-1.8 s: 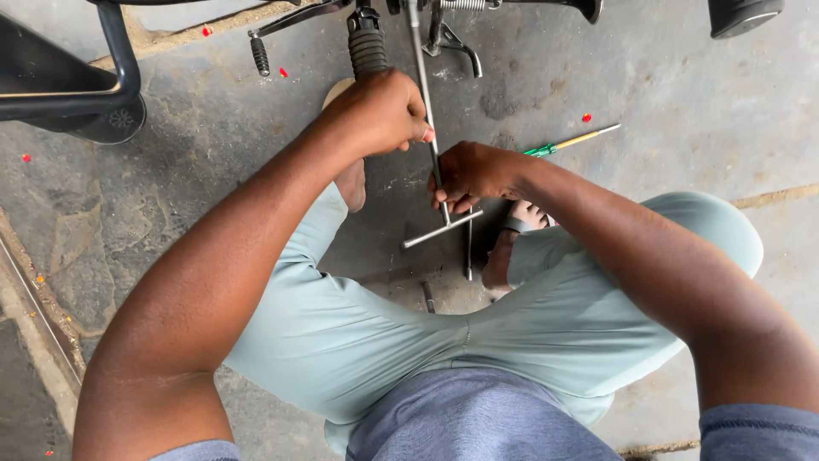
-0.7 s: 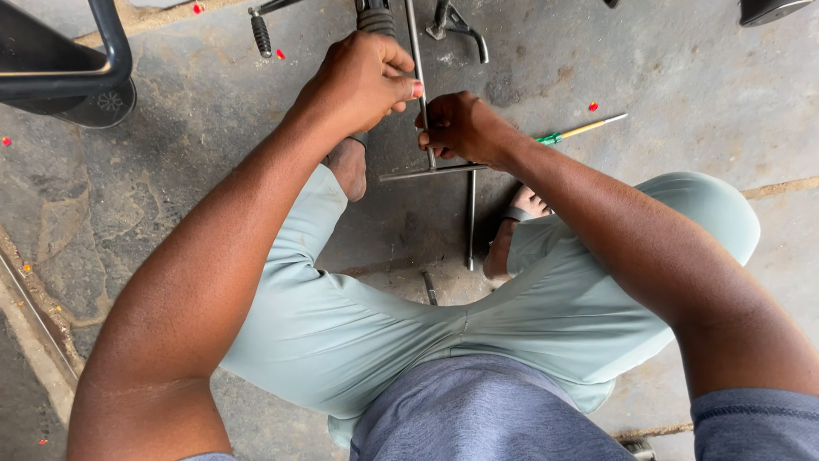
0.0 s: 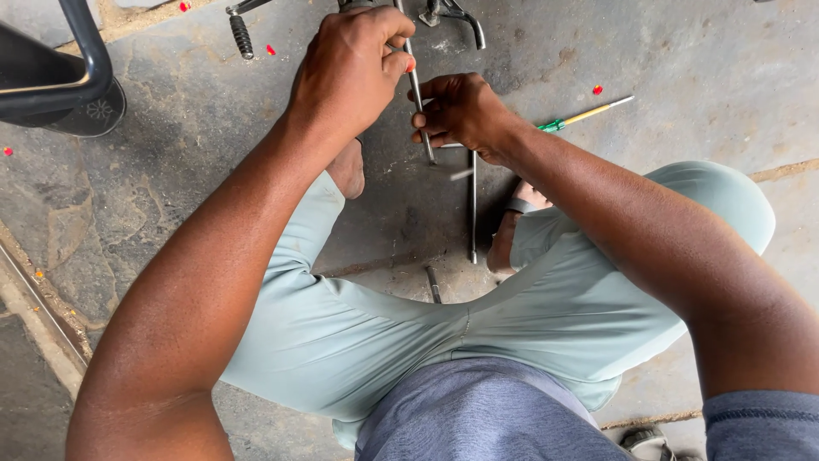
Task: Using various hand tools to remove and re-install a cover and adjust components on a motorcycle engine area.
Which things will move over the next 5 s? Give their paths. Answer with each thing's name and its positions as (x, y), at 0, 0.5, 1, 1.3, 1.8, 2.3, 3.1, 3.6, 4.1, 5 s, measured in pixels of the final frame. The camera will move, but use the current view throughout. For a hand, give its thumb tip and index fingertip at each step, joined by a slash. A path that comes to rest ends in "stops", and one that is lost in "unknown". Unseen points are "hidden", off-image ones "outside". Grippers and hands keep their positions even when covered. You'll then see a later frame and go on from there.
long metal T-handle socket wrench: (412, 69) (423, 67) (410, 68) (411, 67) (418, 68) (417, 67) (419, 65) (415, 64) (415, 65) (437, 48)
left hand: (408, 53)/(404, 32) (398, 32)/(398, 21) (397, 28)/(393, 13) (396, 23)/(387, 20) (400, 33)/(395, 19) (398, 35)/(396, 22) (394, 37)/(388, 15) (392, 39)/(385, 17) (389, 43)/(381, 18) outside/(425, 9)
right hand: (414, 114)/(411, 100) (416, 104)/(418, 85) (399, 93)/(406, 90) (411, 84)/(405, 77) (413, 73)/(410, 67) (415, 63)/(411, 69) (413, 74)/(419, 58) (414, 66)/(421, 54) (412, 62)/(415, 56) (433, 58)/(410, 52)

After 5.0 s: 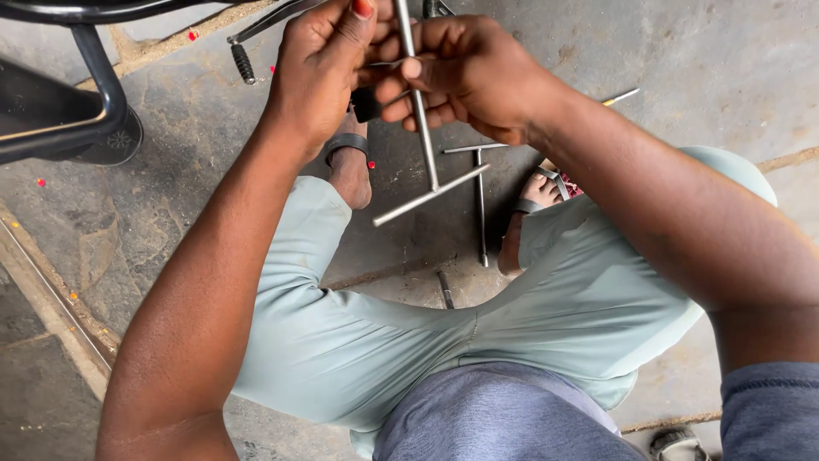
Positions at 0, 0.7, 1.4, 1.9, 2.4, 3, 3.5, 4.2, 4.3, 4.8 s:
long metal T-handle socket wrench: (411, 58) (393, 68) (380, 68) (378, 59) (386, 60) (389, 60) (372, 69) (385, 61) stops
left hand: (370, 14)/(396, 21) outside/(393, 6) outside/(381, 4) (364, 2)/(388, 7) (407, 26)/(387, 27) (386, 26)/(393, 31) (375, 1)/(394, 17) (374, 25)/(390, 26) stops
right hand: (407, 68)/(386, 64) (391, 94)/(366, 70) (376, 114)/(355, 104) (380, 106)/(369, 92) (377, 124)/(379, 116) (383, 110)/(373, 105) (372, 133)/(357, 112) (385, 127)/(380, 105) (385, 129)/(382, 108) (393, 174)/(423, 146)

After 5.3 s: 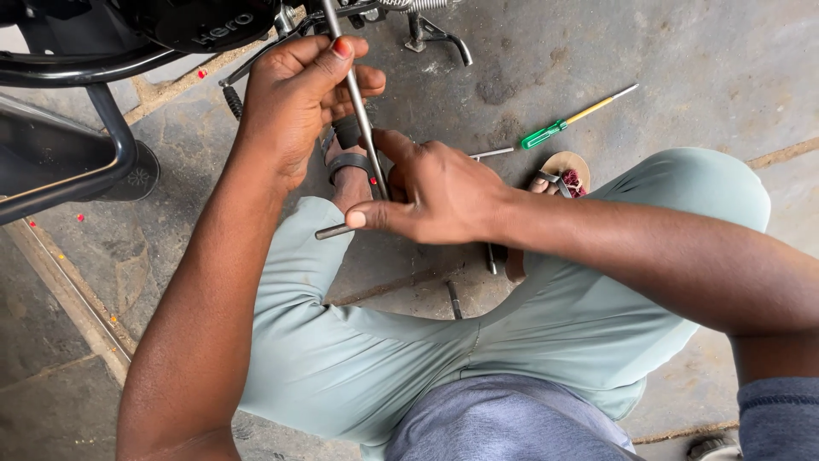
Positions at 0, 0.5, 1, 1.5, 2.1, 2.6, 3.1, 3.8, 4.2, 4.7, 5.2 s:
long metal T-handle socket wrench: (354, 92) (375, 118) (385, 133) (384, 74) stops
left hand: (346, 52)/(364, 49) (389, 118)/(389, 133) (391, 139)/(379, 145) (379, 138)/(362, 147) (375, 138)/(356, 149) (370, 138)/(355, 135) (364, 138)/(349, 113) (361, 131)/(345, 97) (363, 128)/(346, 94) stops
right hand: (360, 207)/(387, 139) (400, 250)/(417, 228) (414, 225)/(425, 218) (405, 171)/(418, 165) (393, 161)/(409, 152) (395, 141)/(388, 141) (388, 143)/(396, 136) (391, 132)/(401, 119) (388, 125)/(387, 125) (390, 129)/(387, 128) (392, 137)/(391, 114)

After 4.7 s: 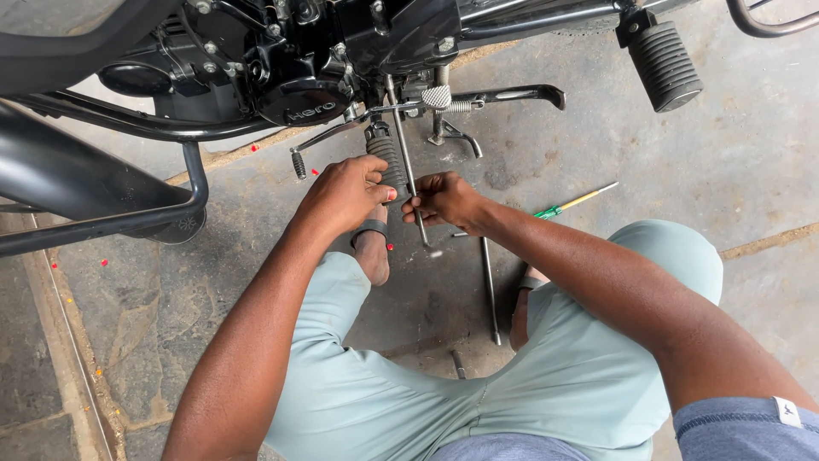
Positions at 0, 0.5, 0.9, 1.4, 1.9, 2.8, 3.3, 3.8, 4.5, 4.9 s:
right hand: (412, 200)/(409, 199) (413, 207)/(413, 189) (408, 204)/(407, 192) (418, 197)/(413, 188) (418, 198)/(425, 185) (416, 199)/(412, 196) (420, 201)/(424, 180) (409, 202)/(408, 186) (408, 199)/(409, 183) (417, 192)/(415, 177)

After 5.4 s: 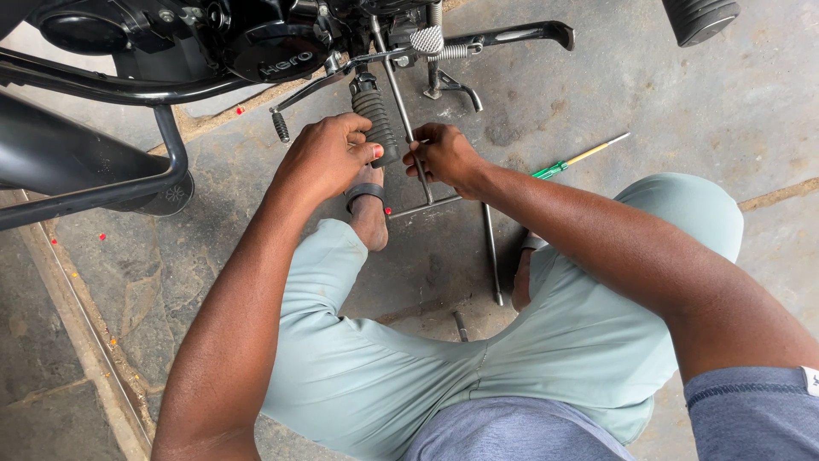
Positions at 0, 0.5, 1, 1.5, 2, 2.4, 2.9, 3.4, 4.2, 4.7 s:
left hand: (380, 151)/(365, 130) (397, 183)/(372, 162) (415, 230)/(390, 232) (412, 239)/(393, 221) (417, 234)/(401, 199) (409, 193)/(393, 155) (404, 191)/(387, 154) (401, 190)/(386, 155) (403, 205)/(380, 203) (425, 233)/(397, 198)
right hand: (412, 145)/(413, 139) (414, 133)/(409, 142) (404, 142)/(403, 152) (400, 207)/(421, 197) (407, 203)/(411, 205) (414, 211)/(425, 218) (411, 196)/(427, 204) (411, 195)/(431, 205) (409, 196)/(415, 201) (408, 186)/(424, 201)

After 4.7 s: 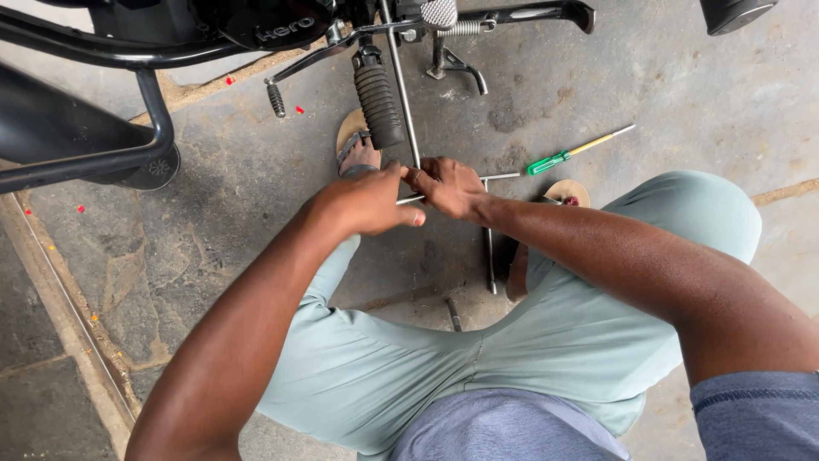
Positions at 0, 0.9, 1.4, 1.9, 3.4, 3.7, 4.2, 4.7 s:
long metal T-handle socket wrench: (402, 93) (406, 103) (406, 129) (412, 99) (404, 86) (397, 86) (400, 53) (389, 40)
left hand: (421, 221)/(392, 183) (407, 167)/(384, 113) (359, 110)/(335, 47) (328, 104)/(303, 38) (537, 209)/(511, 163) (448, 130)/(444, 75) (420, 181)/(426, 109) (424, 270)/(461, 145)
right hand: (405, 170)/(420, 187) (408, 168)/(419, 183) (429, 190)/(425, 188) (441, 194)/(433, 180) (471, 208)/(453, 208) (425, 187)/(424, 186) (425, 164)/(433, 157) (423, 174)/(426, 150)

